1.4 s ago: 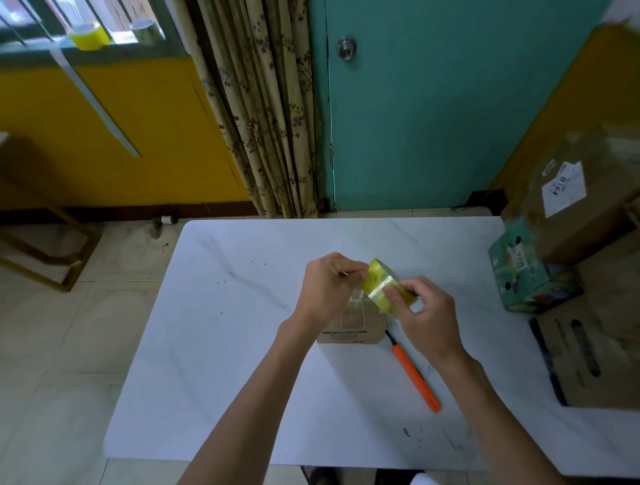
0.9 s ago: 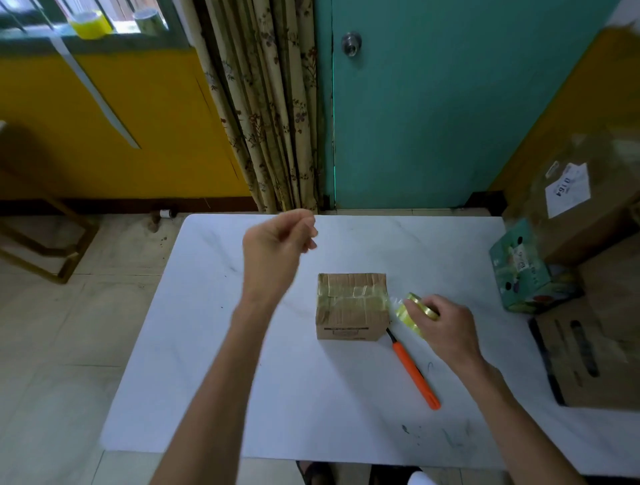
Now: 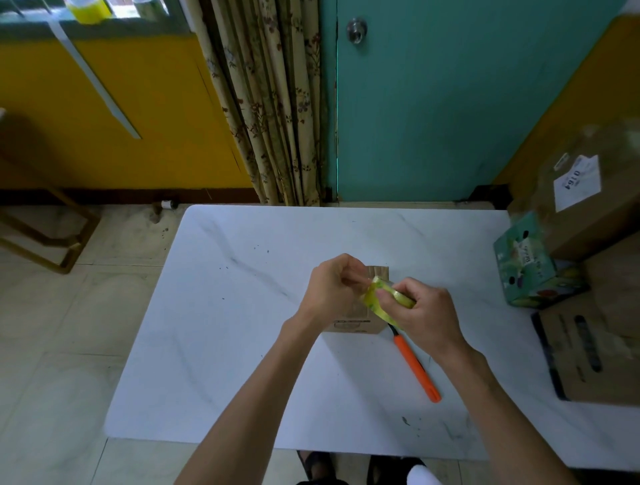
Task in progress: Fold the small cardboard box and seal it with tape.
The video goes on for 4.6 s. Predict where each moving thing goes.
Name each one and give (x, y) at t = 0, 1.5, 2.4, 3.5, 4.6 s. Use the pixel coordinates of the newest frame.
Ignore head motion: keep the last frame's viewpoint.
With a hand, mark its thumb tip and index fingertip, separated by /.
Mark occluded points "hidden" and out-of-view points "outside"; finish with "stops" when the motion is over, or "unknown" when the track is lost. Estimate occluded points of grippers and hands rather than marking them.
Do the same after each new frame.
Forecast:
yellowish roll of clear tape: (386, 301) (391, 285) (385, 289) (405, 299) (406, 312)
left hand: (358, 291)/(363, 279) (297, 282)/(280, 273) (321, 286)/(311, 298) (345, 268)/(314, 254) (347, 269)/(313, 257)
right hand: (378, 293)/(396, 308) (369, 254)/(403, 274) (372, 251)/(391, 272) (391, 267)/(418, 286) (407, 282)/(422, 310)

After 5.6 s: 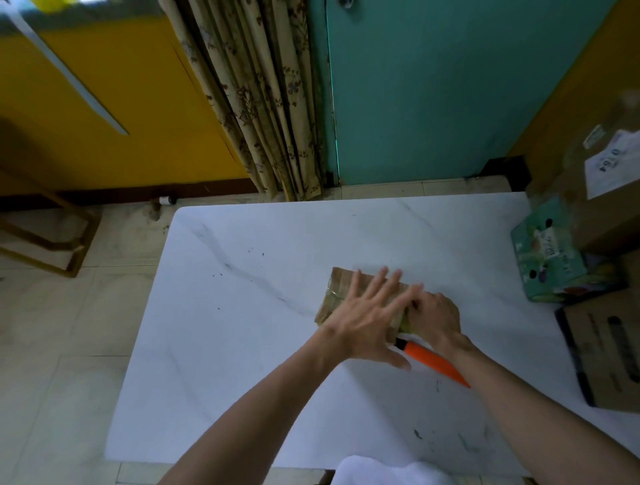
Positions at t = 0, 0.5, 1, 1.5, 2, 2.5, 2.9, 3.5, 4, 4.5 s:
small cardboard box: (357, 303) (344, 297) (325, 311) (288, 321) (288, 317) (297, 316) (302, 323) (299, 331) (331, 328) (311, 339)
yellowish roll of clear tape: (408, 322) (405, 305) (413, 306) (342, 319) (346, 319) (357, 311) (370, 318) (384, 322) (394, 319) (371, 336)
left hand: (407, 363)/(417, 281) (381, 329)/(370, 254) (330, 344)/(316, 271) (277, 360)/(251, 287) (332, 352)/(331, 270) (341, 347)/(337, 280) (344, 345)/(342, 291) (342, 359)/(335, 292) (332, 357)/(296, 288) (361, 384)/(349, 289)
right hand: (406, 294)/(415, 314) (401, 273)/(429, 299) (397, 259)/(420, 290) (328, 274)/(346, 301) (330, 273)/(343, 299) (355, 279)/(373, 303) (364, 279)/(386, 307) (376, 276)/(396, 306) (375, 265)/(392, 301) (357, 284)/(374, 318)

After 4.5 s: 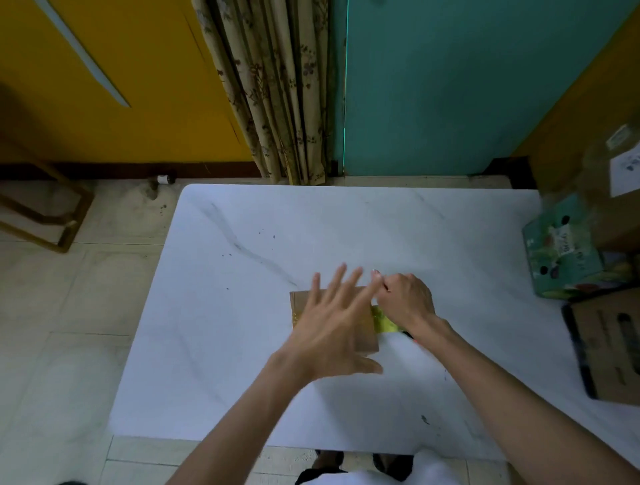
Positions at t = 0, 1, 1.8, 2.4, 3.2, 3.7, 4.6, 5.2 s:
small cardboard box: (334, 320) (337, 315) (343, 314) (302, 319) (298, 317) (306, 308) (300, 309) (300, 309)
yellowish roll of clear tape: (388, 321) (398, 316) (412, 313) (362, 321) (371, 332) (373, 344) stops
orange utility knife: (441, 335) (441, 335) (441, 335) (441, 335) (441, 335) (441, 335) (426, 335) (396, 336)
left hand: (381, 367)/(377, 272) (374, 345)/(403, 281) (360, 347)/(345, 266) (283, 361)/(261, 282) (274, 354)/(262, 274) (354, 307)/(335, 272) (342, 296)/(319, 271) (340, 297)/(319, 276)
right hand: (376, 269)/(392, 303) (386, 273)/(392, 297) (402, 268)/(422, 302) (353, 282)/(381, 308) (370, 284)/(389, 314) (387, 315)/(393, 339) (399, 341)/(406, 329) (368, 330)/(376, 344)

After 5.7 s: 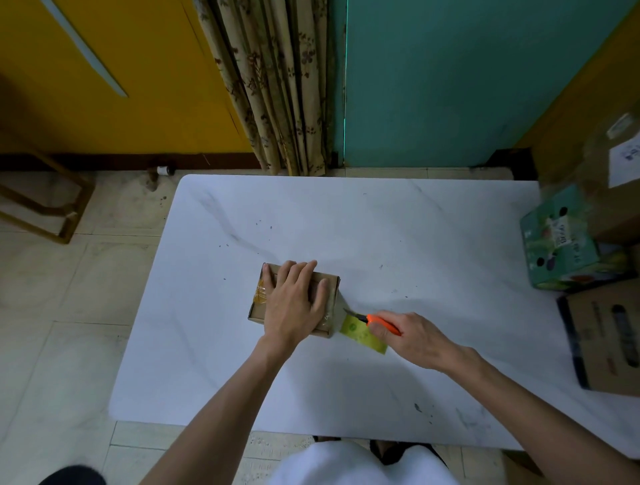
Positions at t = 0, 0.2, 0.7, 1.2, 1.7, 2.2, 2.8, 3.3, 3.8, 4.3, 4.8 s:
yellowish roll of clear tape: (364, 334) (364, 334) (364, 334) (364, 334) (364, 334) (364, 334) (364, 334) (353, 338) (369, 357) (364, 369) (369, 373)
orange utility knife: (386, 325) (388, 322) (385, 323) (388, 320) (381, 315) (412, 298) (438, 318) stops
right hand: (369, 322)/(378, 337) (373, 318)/(389, 333) (370, 321)/(386, 331) (374, 320)/(394, 327) (369, 316)/(387, 324) (400, 293)/(411, 299) (375, 318)/(374, 304) (342, 340)/(333, 332) (345, 331)/(344, 337) (341, 338)/(346, 342) (349, 335)/(350, 342)

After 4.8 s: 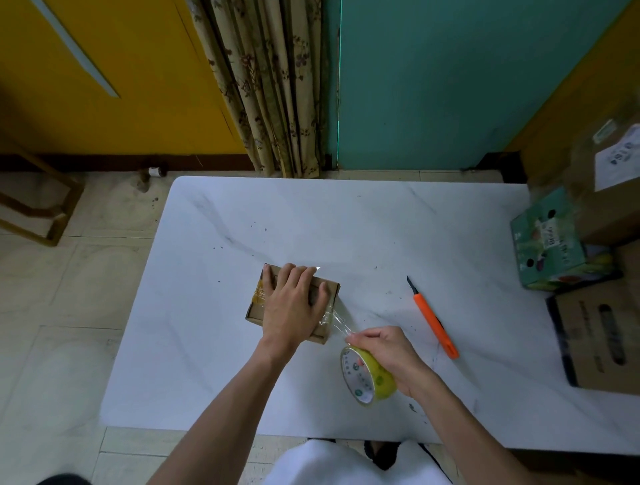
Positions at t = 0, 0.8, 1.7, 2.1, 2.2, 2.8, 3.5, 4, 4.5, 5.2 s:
yellowish roll of clear tape: (367, 374) (370, 379) (384, 406) (384, 405) (393, 407) (400, 394) (390, 383) (398, 402) (422, 405) (397, 366)
left hand: (321, 283)/(312, 273) (321, 284)/(313, 273) (326, 289)/(317, 281) (326, 287)/(316, 279) (325, 286)/(317, 276) (368, 352)/(386, 331) (375, 347)/(383, 332) (368, 345)/(368, 333) (366, 336)/(370, 320) (407, 363)/(408, 318)
right hand: (345, 337)/(346, 344) (340, 340)/(339, 347) (351, 359)/(355, 380) (351, 368)/(358, 383) (354, 383)/(356, 377) (365, 361)/(368, 372) (372, 363)/(365, 350) (367, 385)/(371, 369) (406, 375)/(402, 373) (379, 388)/(402, 318)

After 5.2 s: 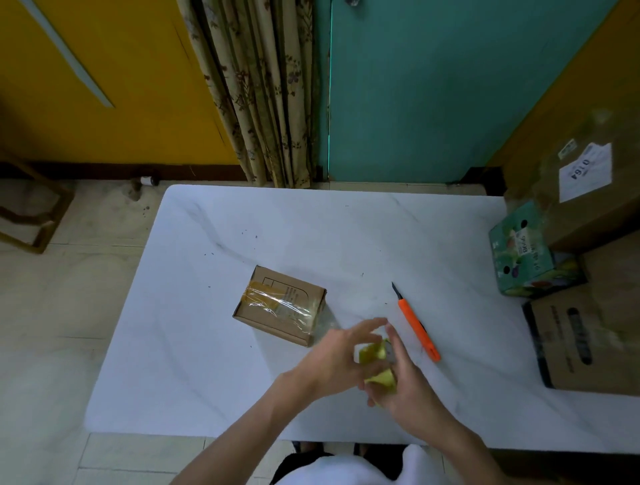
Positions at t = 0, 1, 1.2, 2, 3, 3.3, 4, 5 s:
small cardboard box: (280, 305) (280, 305) (280, 305) (288, 309) (289, 312) (299, 310) (333, 314) (338, 307)
yellowish roll of clear tape: (378, 364) (197, 359) (191, 341) (196, 338) stops
left hand: (387, 361)/(389, 319) (201, 381)/(192, 330) (201, 358)/(191, 319) (280, 273)/(262, 260) (277, 271)/(262, 264) (272, 270)/(265, 268) (331, 296)/(291, 281) (327, 291)/(319, 288)
right hand: (362, 386)/(384, 319) (325, 307)/(335, 301) (312, 314)/(314, 322) (318, 329)/(316, 328) (322, 312)/(312, 315) (335, 302)/(326, 309) (337, 286)/(361, 280) (364, 284)/(361, 298)

